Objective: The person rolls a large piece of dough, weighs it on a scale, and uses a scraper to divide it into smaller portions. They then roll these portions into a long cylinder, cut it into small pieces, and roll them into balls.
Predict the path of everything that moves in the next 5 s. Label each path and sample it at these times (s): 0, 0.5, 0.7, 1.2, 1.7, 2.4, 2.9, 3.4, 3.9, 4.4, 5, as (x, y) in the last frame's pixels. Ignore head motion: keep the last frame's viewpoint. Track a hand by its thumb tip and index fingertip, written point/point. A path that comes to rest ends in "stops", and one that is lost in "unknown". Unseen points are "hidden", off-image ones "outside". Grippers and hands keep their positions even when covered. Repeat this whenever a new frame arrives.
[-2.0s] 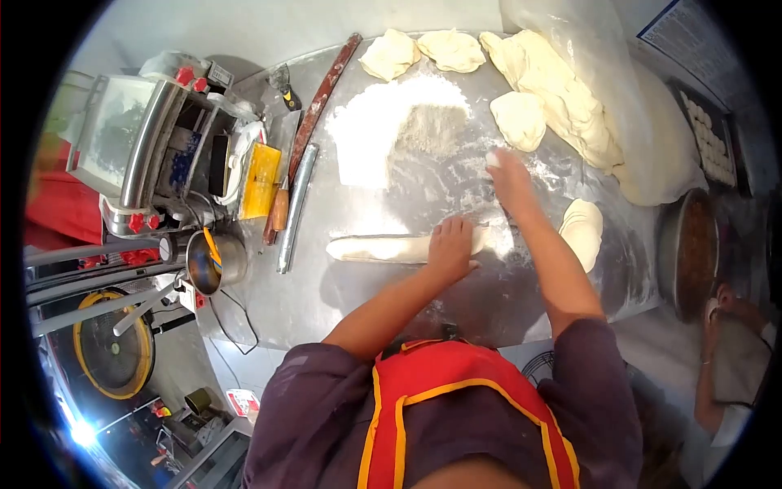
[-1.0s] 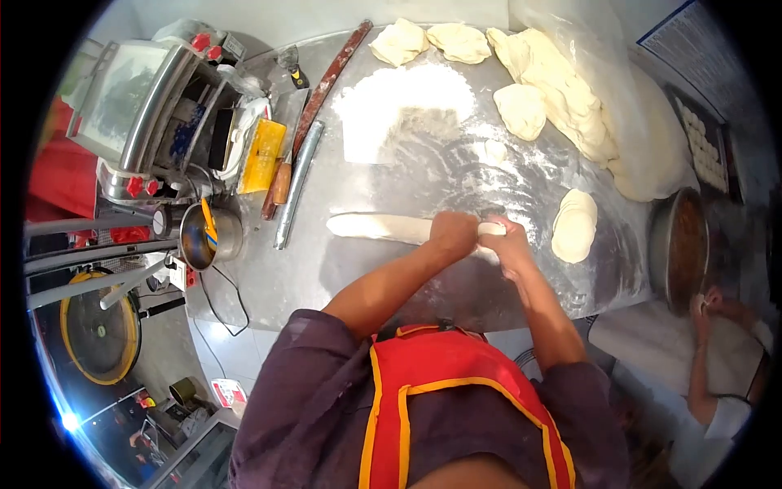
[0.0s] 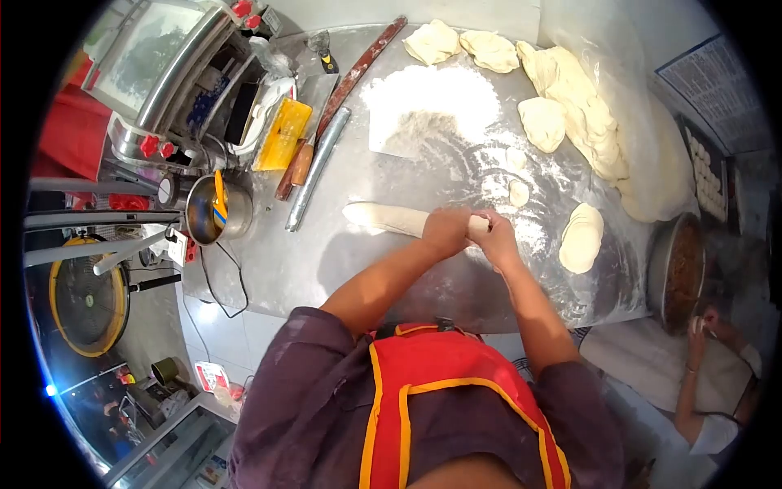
long dough log: (413, 221) (403, 217) (398, 216) (402, 214) (407, 221) (396, 215) (395, 221) (375, 211) (391, 216) (393, 220) (401, 211)
small dough piece: hidden (495, 218) (495, 158) stops
left hand: (471, 234)/(469, 219) (466, 220)/(460, 211) (463, 222)/(452, 195) (457, 226)/(453, 206) (454, 229)/(450, 227) (441, 229)/(434, 205) (439, 227)/(436, 224) (427, 214)/(410, 188) (435, 226)/(428, 208) (432, 223)/(423, 220) (413, 222)/(407, 200)
right hand: (468, 230)/(470, 217) (487, 214)/(486, 201) (489, 170)/(494, 155) (451, 215)/(454, 198) (458, 226)/(460, 218) (458, 211)/(467, 191) (439, 223)/(440, 216) (458, 169)/(466, 154) (426, 220)/(428, 204) (435, 228)/(435, 215) (425, 210)/(431, 187)

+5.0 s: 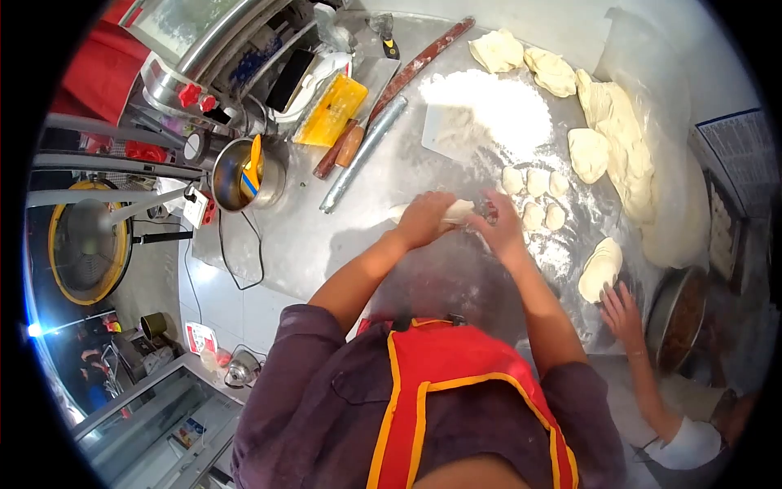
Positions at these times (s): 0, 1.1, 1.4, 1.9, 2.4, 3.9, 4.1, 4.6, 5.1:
long dough log: (445, 214) (433, 203) (450, 215) (450, 222) (435, 208) (413, 206) (417, 205) (455, 222) (455, 247)
left hand: (455, 227)/(453, 203) (441, 223)/(428, 196) (454, 229)/(448, 209) (450, 226)/(446, 224) (442, 231)/(428, 201) (432, 220)/(415, 205) (428, 220)/(420, 199) (448, 246)/(442, 211) (448, 256)/(441, 251)
right hand: (471, 218)/(481, 196) (477, 175)/(488, 163) (454, 215)/(462, 192) (455, 228)/(455, 217) (472, 220)/(480, 201) (453, 187)/(459, 170) (450, 181)/(457, 160) (447, 228)/(444, 215) (449, 247)/(452, 242)

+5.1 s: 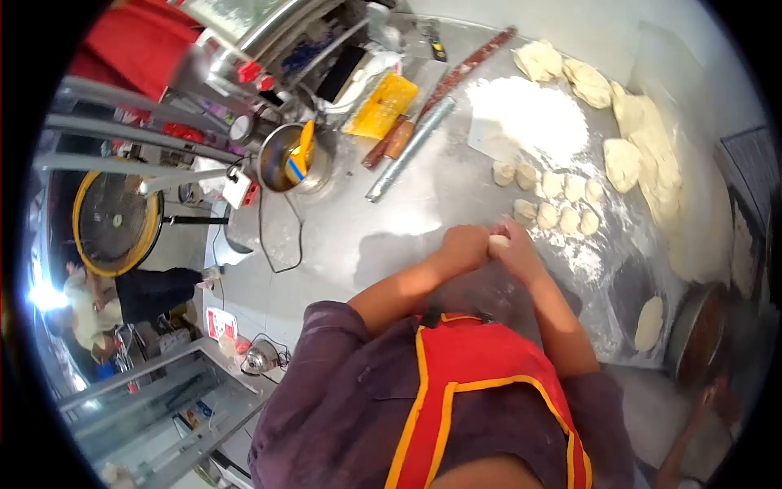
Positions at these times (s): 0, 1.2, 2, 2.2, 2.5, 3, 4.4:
long dough log: (496, 242) (449, 220) (485, 203) stops
small dough piece: (524, 211) (504, 223) (523, 211) stops
left hand: (488, 251)/(482, 247) (461, 222)/(463, 229) (482, 201)/(486, 187) (488, 218)/(492, 205) (488, 241)/(487, 219) (487, 215)/(486, 213) (449, 187)/(447, 179)
right hand: (492, 241)/(494, 237) (499, 229)/(496, 215) (517, 239)/(523, 223) (501, 237)/(503, 221) (488, 237)/(486, 232) (503, 235)/(502, 227) (605, 206)/(607, 199)

